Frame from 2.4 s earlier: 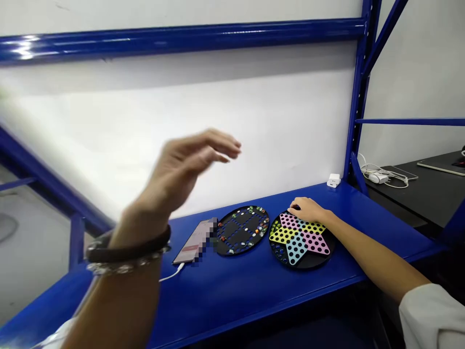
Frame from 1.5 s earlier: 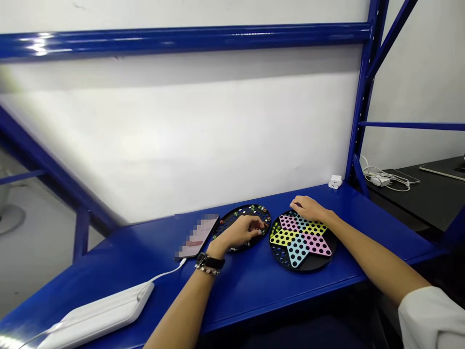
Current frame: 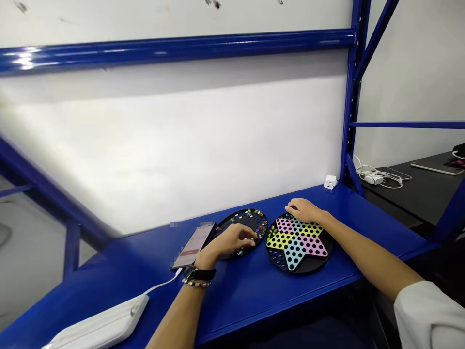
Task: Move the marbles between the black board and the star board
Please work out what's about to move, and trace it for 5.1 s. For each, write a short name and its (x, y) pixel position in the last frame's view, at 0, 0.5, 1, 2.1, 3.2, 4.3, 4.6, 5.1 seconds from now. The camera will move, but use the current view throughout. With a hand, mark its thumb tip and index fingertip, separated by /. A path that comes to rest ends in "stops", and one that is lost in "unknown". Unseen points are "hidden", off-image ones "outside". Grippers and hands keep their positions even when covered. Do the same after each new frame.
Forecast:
white marble: (252, 242) (290, 239) hidden (300, 271) stops
left hand: (257, 243)/(257, 242) (291, 242)/(291, 240) (318, 273)/(320, 260) (266, 230)/(270, 229) (321, 271)/(327, 269) (217, 219)/(218, 215) (228, 224)/(231, 216) (256, 217)/(259, 210)

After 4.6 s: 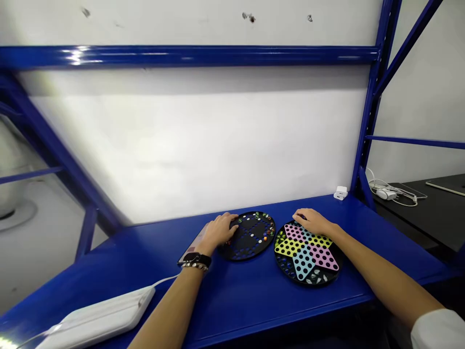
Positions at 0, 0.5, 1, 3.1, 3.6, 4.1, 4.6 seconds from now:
bunch of red marbles: hidden hidden hidden (269, 222) (279, 223) (287, 222) (307, 209)
left hand: (235, 225)/(238, 217) (263, 221)/(266, 214) (272, 231)/(276, 227) (277, 217)/(278, 216) (285, 221)/(280, 223) (285, 225)/(284, 219) (241, 258)/(237, 255)
right hand: (293, 216)/(292, 221) (293, 216)/(294, 222) (293, 215)/(294, 222) (283, 224)/(282, 213) (280, 225)/(273, 220) (282, 225)/(277, 229) (296, 198)/(297, 205)

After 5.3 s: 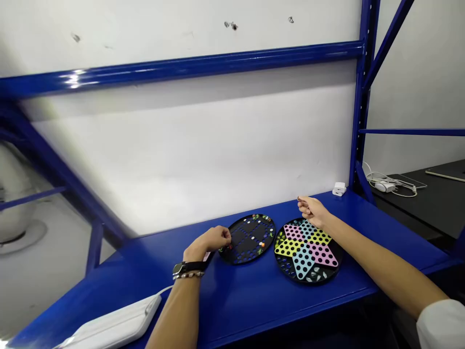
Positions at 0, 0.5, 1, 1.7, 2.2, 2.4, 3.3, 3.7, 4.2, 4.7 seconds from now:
bunch of red marbles: (306, 208) (306, 211) (299, 230) (304, 215) (304, 217) (301, 219) (302, 218) (298, 219) (300, 221) hidden
left hand: (227, 243)/(229, 244) (239, 252)/(240, 248) (297, 231)/(298, 229) (256, 209)/(260, 207) (261, 220)/(262, 221) (263, 215)/(264, 215) (260, 255)/(258, 252) (260, 264)/(260, 261) (275, 228)/(278, 225) (298, 225)/(295, 218)
right hand: (299, 198)/(302, 200) (298, 200)/(299, 206) (281, 211)/(291, 229) (295, 199)/(303, 209) (293, 202)/(297, 213) (292, 202)/(296, 213) (292, 203)/(296, 215) (291, 203)/(295, 216) (289, 206)/(293, 221) unknown

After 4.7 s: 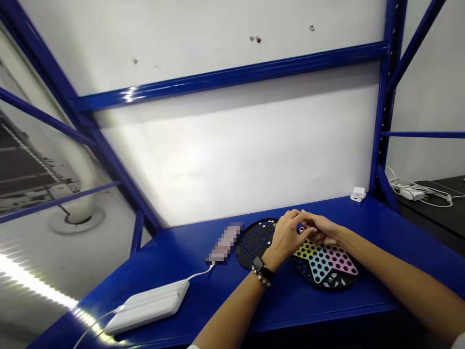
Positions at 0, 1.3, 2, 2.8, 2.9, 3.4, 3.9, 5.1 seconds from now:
left hand: (311, 227)/(308, 221) (283, 215)/(283, 219) (282, 214)/(282, 219) unknown

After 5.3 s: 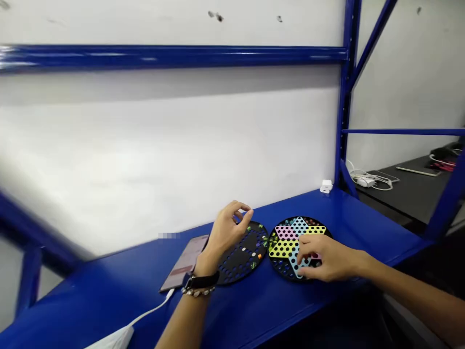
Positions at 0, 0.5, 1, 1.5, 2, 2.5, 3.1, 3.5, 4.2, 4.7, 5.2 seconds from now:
bunch of green marbles: (261, 233) (261, 233) (261, 233) (261, 233) (260, 237) (261, 246) (251, 252) (247, 258) (228, 222) (293, 229) (310, 224)
left hand: (251, 212)/(250, 215) (244, 232)/(244, 230) (253, 230)/(252, 223) (261, 229)/(261, 229) (267, 236)/(264, 241) (270, 238)/(266, 250) (265, 252)/(264, 260) (264, 252)/(258, 263) (225, 218)/(223, 247) (296, 226)/(295, 232) (240, 282)/(244, 280)
right hand: (299, 276)/(298, 273) (295, 245)/(300, 250) (303, 237)/(306, 241) (306, 233)/(308, 239) (306, 232)/(308, 239) (307, 233)/(310, 240) (308, 234)/(311, 241) (309, 234)/(312, 242) (303, 228)/(308, 238) (287, 222)/(293, 238) (306, 213)/(314, 227)

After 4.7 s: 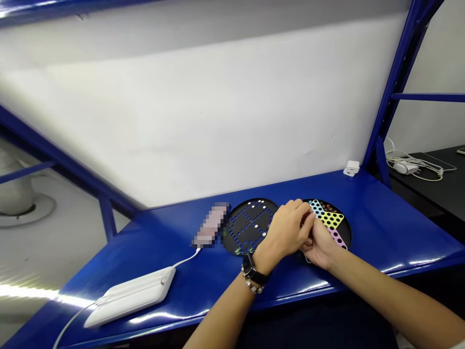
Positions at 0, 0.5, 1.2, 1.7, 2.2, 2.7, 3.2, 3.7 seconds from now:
bunch of green marbles: (307, 231) (326, 221) (313, 246) (318, 228) (313, 243) (338, 225) hidden hidden
left hand: (310, 212)/(308, 218) (252, 252)/(256, 250) (315, 240)/(320, 234) (226, 229)/(227, 231) (313, 235)/(319, 238) (268, 236)/(271, 225) (259, 236)/(264, 227) (261, 241)/(263, 233)
right hand: (300, 206)/(305, 223) (322, 199)/(330, 215) (299, 216)/(302, 231) (310, 210)/(318, 223) (302, 213)/(306, 231) (329, 217)/(335, 227) (331, 216)/(335, 220) (325, 220)/(326, 217)

